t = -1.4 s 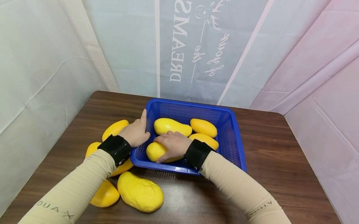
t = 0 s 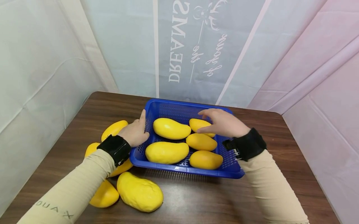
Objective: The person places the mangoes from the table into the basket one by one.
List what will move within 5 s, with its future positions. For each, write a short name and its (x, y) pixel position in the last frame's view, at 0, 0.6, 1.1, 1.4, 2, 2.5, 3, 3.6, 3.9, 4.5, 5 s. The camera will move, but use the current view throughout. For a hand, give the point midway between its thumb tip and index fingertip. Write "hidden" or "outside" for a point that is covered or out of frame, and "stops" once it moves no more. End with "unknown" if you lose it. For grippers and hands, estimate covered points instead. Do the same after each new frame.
left hand: (147, 121) (147, 121) (147, 121) (147, 121) (147, 120) (147, 117) (125, 119) (118, 124) (118, 125) (117, 126) (115, 126)
right hand: (200, 123) (233, 119) (238, 122) (236, 124) stops

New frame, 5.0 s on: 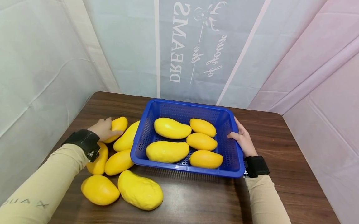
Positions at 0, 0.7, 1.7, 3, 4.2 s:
small orange-yellow mango: (115, 129) (118, 114) (160, 109) (184, 120) (174, 108)
left hand: (116, 125) (121, 116) (164, 110) (189, 121) (178, 107)

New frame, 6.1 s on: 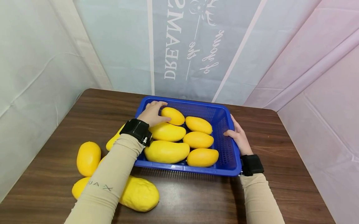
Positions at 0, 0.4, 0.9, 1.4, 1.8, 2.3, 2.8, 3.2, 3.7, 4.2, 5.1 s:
large plump yellow mango: (116, 138) (116, 138) (116, 138) (116, 138) (116, 138) (116, 138) (116, 138) (119, 139) (119, 138) (120, 138) (121, 129)
left hand: (171, 111) (172, 113) (172, 112) (170, 108) (160, 105) (139, 108) (129, 119) (131, 125) (132, 127) (134, 130) (131, 123)

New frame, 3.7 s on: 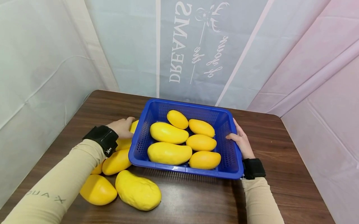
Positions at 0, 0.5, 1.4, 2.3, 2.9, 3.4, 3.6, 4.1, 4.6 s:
large plump yellow mango: (127, 136) (128, 136) (128, 127) (125, 114) (131, 109) (147, 112) (155, 116) (167, 123) (173, 130)
left hand: (137, 127) (139, 130) (136, 123) (129, 110) (136, 107) (152, 111) (160, 116) (171, 123) (178, 130)

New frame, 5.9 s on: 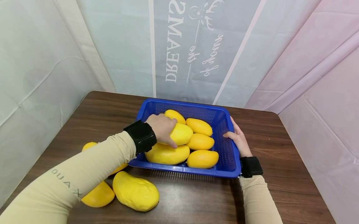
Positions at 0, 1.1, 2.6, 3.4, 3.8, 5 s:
left hand: (178, 136) (180, 139) (161, 129) (135, 126) (119, 128) (90, 147)

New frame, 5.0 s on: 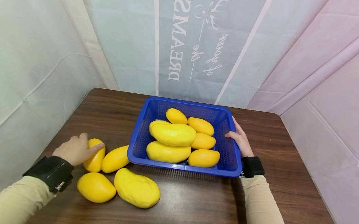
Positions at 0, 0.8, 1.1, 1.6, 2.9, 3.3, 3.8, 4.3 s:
medium orange-yellow mango: (94, 156) (94, 155) (94, 154) (92, 150) (120, 112) (138, 106) (147, 105) (152, 109)
left hand: (93, 143) (96, 144) (96, 144) (95, 140) (130, 105) (148, 99) (158, 98) (158, 108)

